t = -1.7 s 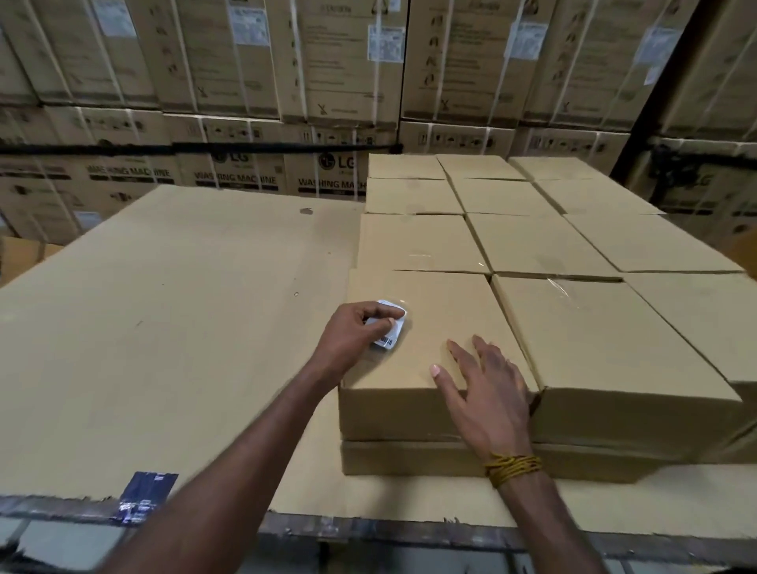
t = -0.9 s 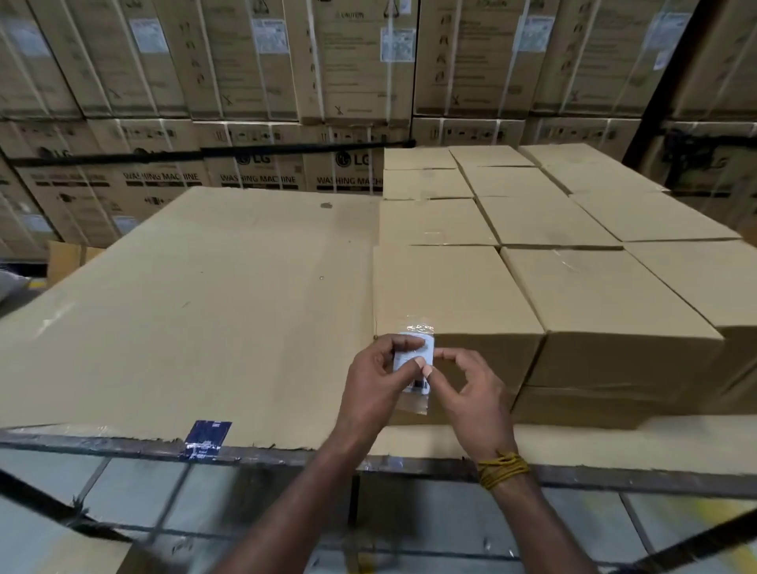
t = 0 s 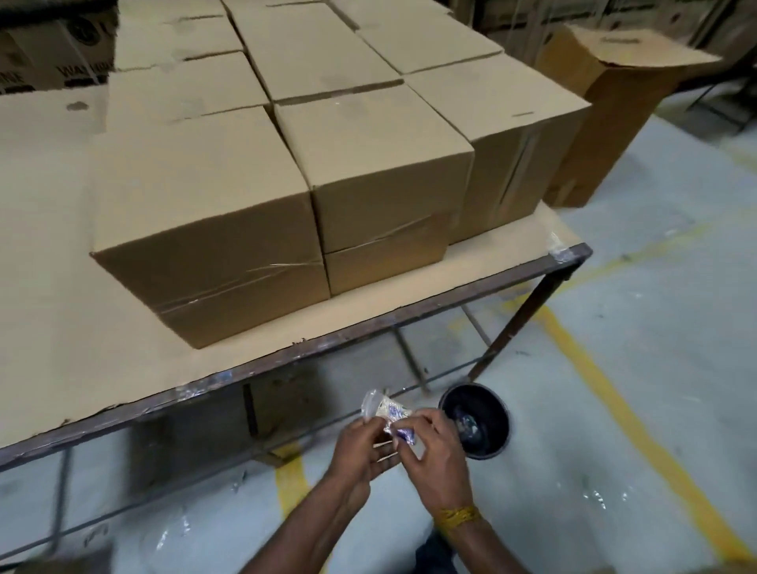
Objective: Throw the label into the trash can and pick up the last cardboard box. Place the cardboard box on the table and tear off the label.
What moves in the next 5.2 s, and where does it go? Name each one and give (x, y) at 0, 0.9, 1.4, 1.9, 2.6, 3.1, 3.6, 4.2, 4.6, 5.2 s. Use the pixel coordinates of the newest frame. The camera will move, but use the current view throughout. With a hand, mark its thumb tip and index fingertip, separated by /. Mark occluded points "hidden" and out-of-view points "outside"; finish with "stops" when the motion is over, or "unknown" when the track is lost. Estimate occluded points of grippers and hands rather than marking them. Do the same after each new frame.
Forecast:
small white label with clear tape: (389, 413) (486, 423) hidden hidden hidden hidden hidden hidden hidden hidden
left hand: (387, 425)/(396, 423) (482, 426)/(485, 425) (466, 435)/(466, 437) (379, 468)/(381, 464) outside outside outside outside outside outside
right hand: (403, 439)/(399, 427) (492, 433)/(500, 426) (476, 443)/(478, 438) (399, 467)/(397, 458) outside outside outside outside outside outside

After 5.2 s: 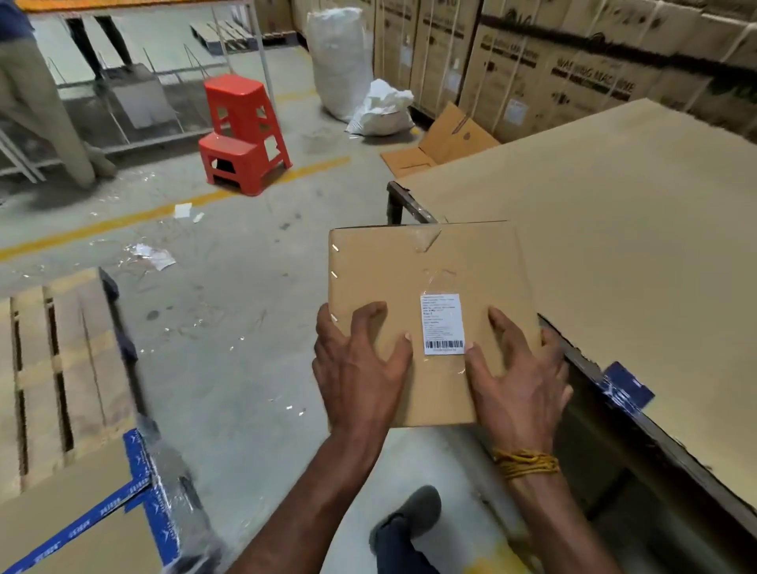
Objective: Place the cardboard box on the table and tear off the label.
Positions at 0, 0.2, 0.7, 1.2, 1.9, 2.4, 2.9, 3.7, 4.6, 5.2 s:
small brown cardboard box: (431, 320) (523, 288) (712, 320) outside (756, 307) outside stops
left hand: (408, 334)/(381, 305) (526, 299)/(492, 252) outside/(746, 223) outside outside outside stops
right hand: (468, 341)/(492, 306) (608, 308)/(643, 269) outside outside outside outside outside outside outside outside

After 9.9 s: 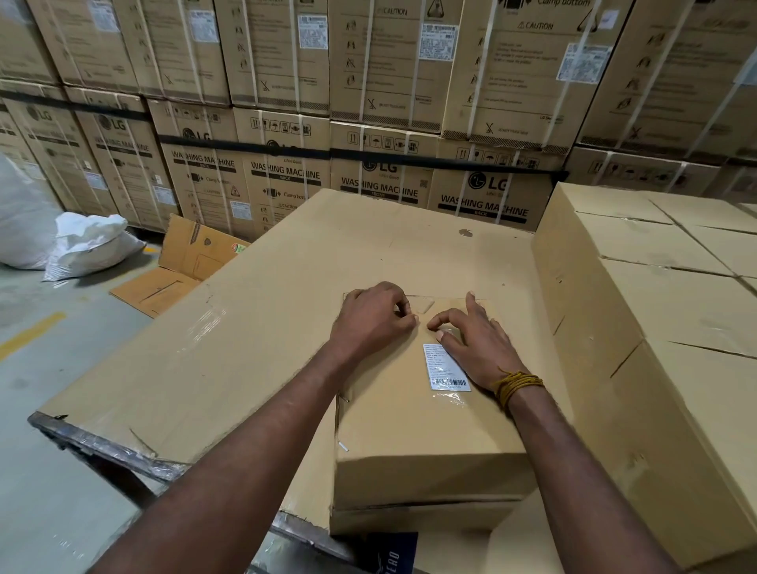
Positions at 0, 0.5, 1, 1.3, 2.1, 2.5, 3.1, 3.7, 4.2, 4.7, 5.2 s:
white barcode label with clear tape: (445, 368) (445, 368) (445, 368) (445, 368) (445, 368) (445, 368) (445, 368) (446, 367) (445, 366) (452, 362) (456, 349)
left hand: (414, 316)/(404, 316) (414, 315)/(404, 316) (412, 315)/(403, 318) (413, 314)/(403, 317) (414, 315)/(405, 317) (413, 315)/(403, 316) (414, 315)/(404, 317) (414, 315)/(405, 316) (410, 313)/(416, 316) (433, 336)/(431, 332) (447, 349)/(442, 359)
right hand: (441, 330)/(429, 324) (440, 330)/(432, 323) (439, 331)/(438, 320) (438, 332)/(436, 320) (443, 325)/(443, 324) (445, 327)/(443, 319) (450, 323)/(447, 329) (439, 328)/(445, 328) (452, 331)/(448, 298) (464, 316)/(471, 275) (478, 306)/(496, 262)

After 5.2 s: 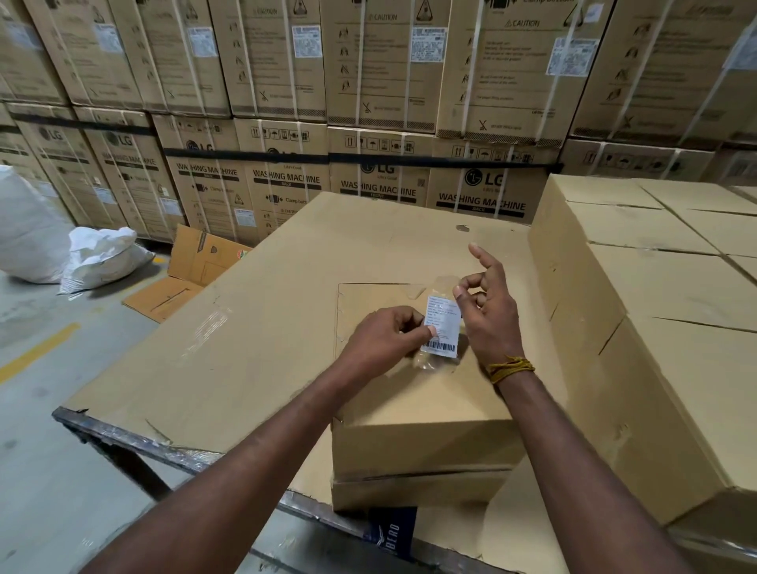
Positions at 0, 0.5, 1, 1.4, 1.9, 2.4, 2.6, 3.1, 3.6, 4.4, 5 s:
white barcode label with clear tape: (441, 327) (407, 293) (413, 275) (408, 272) (408, 283) (406, 277) (408, 276) (408, 281) (410, 285) stops
left hand: (433, 326)/(429, 336) (398, 287)/(403, 293) (405, 267)/(410, 268) (398, 264)/(407, 264) (395, 271)/(412, 262) (399, 271)/(413, 262) (396, 271)/(414, 261) (400, 273)/(416, 266) (403, 275)/(419, 269) stops
right hand: (461, 287)/(475, 245) (445, 301)/(453, 274) (402, 379)/(412, 331) (382, 344)/(404, 311) (379, 333)/(402, 302) (385, 323)/(406, 295) (367, 370)/(390, 328) (371, 359)/(392, 320) (375, 352)/(398, 317) (394, 360)/(415, 324) (399, 352)/(420, 318)

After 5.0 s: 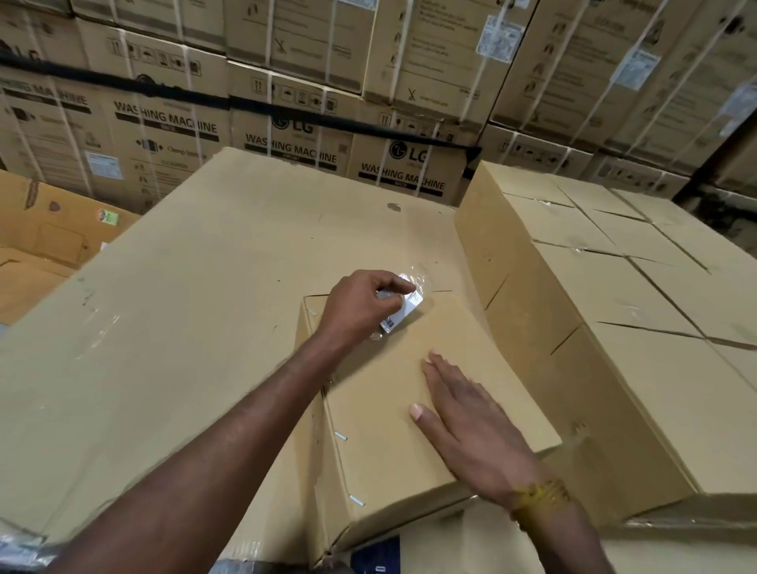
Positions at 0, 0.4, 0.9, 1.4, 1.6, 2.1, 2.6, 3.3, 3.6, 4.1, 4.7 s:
right hand: (414, 402)/(423, 349) (410, 431)/(423, 366) (387, 395)/(404, 343) (379, 386)/(394, 338) (401, 464)/(406, 385) (401, 441)/(412, 374) (393, 392)/(405, 341) (397, 441)/(410, 371) (400, 367)/(413, 326) (421, 390)/(435, 343) (429, 404)/(440, 354)

